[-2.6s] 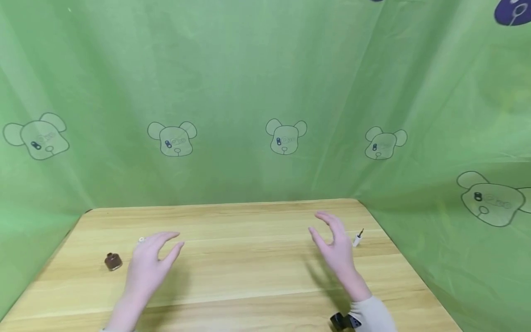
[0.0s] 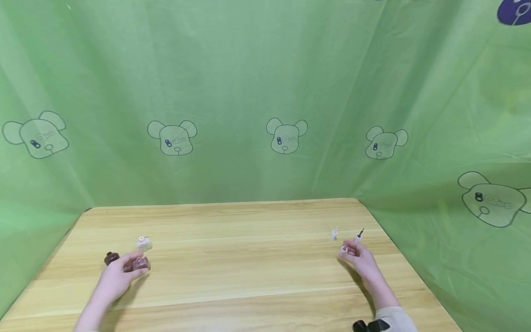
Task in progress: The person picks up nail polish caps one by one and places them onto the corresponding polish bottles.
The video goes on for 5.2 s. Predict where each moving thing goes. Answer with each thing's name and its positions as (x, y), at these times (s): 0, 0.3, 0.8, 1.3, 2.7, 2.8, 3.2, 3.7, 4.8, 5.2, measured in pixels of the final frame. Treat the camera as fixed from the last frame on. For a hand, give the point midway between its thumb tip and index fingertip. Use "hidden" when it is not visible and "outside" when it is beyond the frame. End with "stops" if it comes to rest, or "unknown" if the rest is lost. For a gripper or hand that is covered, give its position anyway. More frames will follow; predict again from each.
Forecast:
mauve nail polish bottle: (141, 264) (142, 265) (161, 262) (178, 255) (212, 242) (213, 241) (217, 238) (223, 240) (237, 246) (239, 248)
white cap with mauve brush: (344, 249) (344, 249) (344, 249) (333, 248) (296, 237) (294, 236) (285, 235) (281, 236) (272, 235) (266, 239)
left hand: (160, 260) (160, 263) (178, 262) (196, 255) (229, 242) (231, 241) (234, 238) (240, 239) (253, 246) (255, 248)
right hand: (353, 246) (353, 248) (352, 248) (341, 247) (305, 237) (303, 236) (296, 234) (293, 235) (281, 234) (275, 238)

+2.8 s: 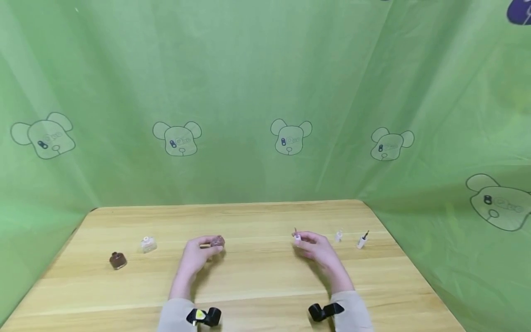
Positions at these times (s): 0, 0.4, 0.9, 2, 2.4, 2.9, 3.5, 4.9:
mauve nail polish bottle: (217, 242) (221, 239) (227, 241) (241, 247) (243, 250) (245, 251) stops
white cap with mauve brush: (298, 238) (289, 236) (285, 238) (276, 236) (269, 240) (265, 243) (263, 244) (256, 247)
left hand: (235, 242) (238, 239) (243, 240) (257, 247) (259, 249) (261, 252) stops
right hand: (307, 238) (300, 236) (297, 236) (284, 235) (279, 239) (275, 243) (273, 245) (265, 248)

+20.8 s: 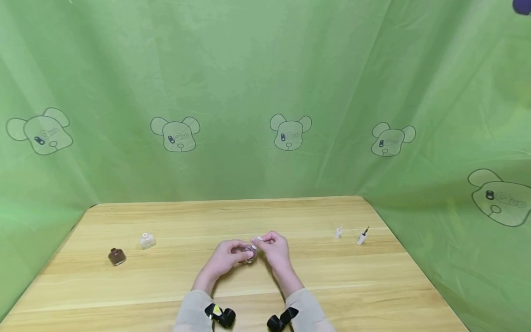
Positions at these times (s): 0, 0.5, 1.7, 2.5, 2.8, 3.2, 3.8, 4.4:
mauve nail polish bottle: (251, 253) (250, 249) (219, 224) (212, 214) stops
white cap with mauve brush: (257, 241) (255, 238) (220, 217) (211, 207) stops
left hand: (265, 250) (264, 247) (235, 223) (227, 213) (227, 212) (227, 212) (224, 210) (220, 215)
right hand: (270, 240) (267, 235) (333, 217) (378, 226) (377, 227) (375, 231) (373, 234) (374, 237)

